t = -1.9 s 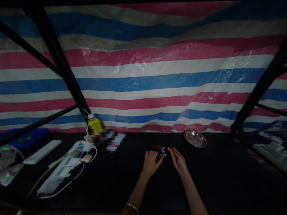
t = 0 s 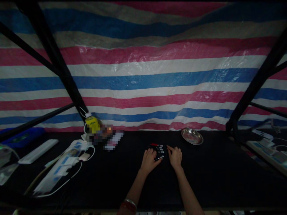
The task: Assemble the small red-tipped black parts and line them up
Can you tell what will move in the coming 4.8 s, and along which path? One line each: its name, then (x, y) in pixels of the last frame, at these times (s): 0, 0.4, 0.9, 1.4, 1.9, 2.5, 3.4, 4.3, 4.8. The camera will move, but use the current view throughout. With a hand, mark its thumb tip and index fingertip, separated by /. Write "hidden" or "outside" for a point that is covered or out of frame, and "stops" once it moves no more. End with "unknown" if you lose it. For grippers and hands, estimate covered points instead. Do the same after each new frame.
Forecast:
black pen: (158, 152) (158, 152) (158, 152) (158, 152) (158, 152) (161, 145) (162, 145) (158, 151) (155, 153)
black pen cap: hidden hidden hidden hidden hidden hidden hidden (164, 151) (170, 147)
left hand: (161, 159)/(157, 158) (161, 160)/(158, 158) (161, 160)/(159, 157) (162, 160)/(159, 157) (157, 154)/(155, 149) (152, 150)/(150, 146) (158, 155)/(156, 144) (154, 153)/(157, 149) (155, 154)/(156, 150)
right hand: (169, 149)/(167, 146) (169, 149)/(168, 147) (170, 150)/(168, 147) (167, 149)/(167, 146) (163, 153)/(162, 150) (166, 148)/(166, 146) (166, 149)/(165, 148) (165, 151)/(163, 149) (171, 148)/(169, 146)

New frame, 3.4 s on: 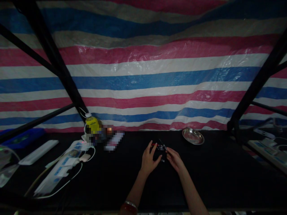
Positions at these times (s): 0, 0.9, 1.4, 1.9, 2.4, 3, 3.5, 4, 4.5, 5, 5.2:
black pen: (163, 145) (159, 151) (156, 153) (156, 153) (156, 155) stops
black pen: (158, 149) (158, 149) (158, 149) (158, 149) (158, 149) (158, 149) (158, 149) (159, 150) (162, 146) (169, 148) (162, 148)
black pen cap: hidden (164, 151) (171, 147) (168, 149) (168, 150) hidden hidden hidden hidden hidden hidden
left hand: (159, 155)/(156, 144) (155, 154)/(158, 149) (156, 154)/(157, 151) (156, 154)/(157, 152) (156, 154)/(159, 153) (156, 154)/(159, 154) (156, 153)/(159, 152) (159, 156)/(158, 157) (158, 154)/(158, 155) (156, 153)/(157, 151) (157, 153)/(155, 145)

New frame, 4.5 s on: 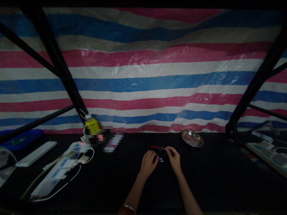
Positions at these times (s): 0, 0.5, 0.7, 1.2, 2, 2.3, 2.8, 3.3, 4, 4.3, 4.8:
black pen: (161, 148) (168, 150) (161, 150) (157, 151) (155, 151) (155, 153) (155, 153) (156, 155) stops
black pen: (157, 149) (157, 149) (157, 149) (157, 149) (157, 149) (157, 149) (157, 149) (157, 149) (157, 149) (161, 144) (165, 146)
black pen cap: hidden hidden hidden (162, 152) (170, 149) (169, 151) (167, 152) (167, 152) hidden hidden hidden
left hand: (157, 156)/(158, 157) (155, 155)/(156, 152) (157, 155)/(155, 147) (154, 154)/(155, 150) (150, 152)/(151, 151) (152, 154)/(154, 153) (151, 154)/(154, 153) (150, 154)/(154, 154) (149, 152)/(150, 150) (147, 151)/(148, 148) (149, 151)/(149, 147)
right hand: (166, 149)/(166, 148) (169, 149)/(169, 148) (167, 151)/(166, 150) (164, 152)/(163, 151) (172, 148)/(171, 147) (169, 151)/(169, 150) (168, 153)/(166, 151) (168, 153)/(166, 151) (162, 150)/(161, 149) (167, 148)/(167, 146) (167, 148)/(167, 147)

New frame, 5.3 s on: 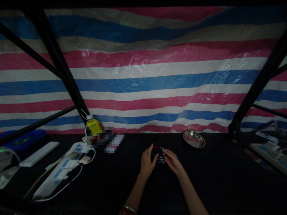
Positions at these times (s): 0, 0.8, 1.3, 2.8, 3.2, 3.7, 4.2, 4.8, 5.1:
red pen: (157, 148) (157, 148) (157, 148) (157, 148) (157, 147) (165, 141) (166, 141) (157, 150) (156, 151)
black pen: (161, 149) (157, 152) stops
black pen cap: hidden (162, 154) (163, 153) (167, 150) hidden hidden hidden hidden hidden
left hand: (156, 155)/(152, 145) (155, 154)/(154, 147) (155, 153)/(154, 149) (155, 154)/(155, 154) (155, 154)/(154, 154) (155, 152)/(153, 149) (153, 151)/(149, 144) (153, 152)/(154, 145) (152, 153)/(154, 149)
right hand: (165, 151)/(164, 150) (163, 154)/(162, 154) (164, 153)/(163, 154) (168, 152)/(166, 149) (164, 149)/(162, 148) (169, 146)/(168, 145) (169, 146)/(166, 146) (161, 152)/(160, 151) (163, 151)/(161, 149)

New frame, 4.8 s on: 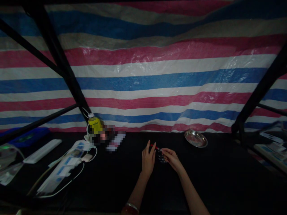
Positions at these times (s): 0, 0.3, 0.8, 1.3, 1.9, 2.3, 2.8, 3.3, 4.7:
red pen: (158, 149) (157, 150) (151, 149) (152, 143) (156, 148) stops
red-tipped pen cap: hidden (162, 149) (171, 148) (172, 146) (175, 154) (176, 154) (177, 155) hidden (176, 156)
left hand: (154, 151)/(155, 144) (154, 152)/(155, 148) (153, 150)/(153, 149) (155, 144)/(154, 146) (157, 147)/(158, 148) (165, 164)/(160, 149) (163, 161)/(159, 148) (161, 157)/(159, 148) (160, 156)/(157, 145)
right hand: (163, 151)/(161, 151) (164, 150)/(162, 148) (172, 145)/(171, 144) (172, 146)/(170, 144) (176, 154)/(174, 153) (179, 155)/(175, 150) (180, 158)/(179, 151) (175, 154)/(180, 149) (140, 189)/(136, 174)

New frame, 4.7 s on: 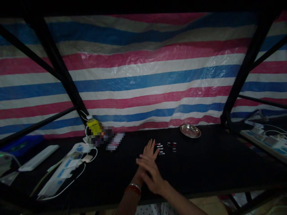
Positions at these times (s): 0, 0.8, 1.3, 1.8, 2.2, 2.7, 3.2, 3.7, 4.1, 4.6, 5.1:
left hand: (158, 149)/(155, 140) (156, 149)/(153, 139) (162, 156)/(154, 139) (170, 148)/(171, 144) (170, 151)/(173, 146) (170, 148)/(175, 147) (166, 146)/(169, 144) (169, 151)/(173, 147) (169, 153)/(174, 149) (170, 152)/(174, 150) (166, 149)/(164, 145)
right hand: (142, 175)/(138, 163) (148, 159)/(144, 156) (175, 154)/(173, 152) (183, 134)/(182, 132) (178, 133)/(177, 132) (175, 135)/(176, 135) (176, 140)/(177, 138) (175, 143)/(175, 142) (174, 144)/(174, 143) (174, 144)/(174, 143) (171, 146)/(171, 142)

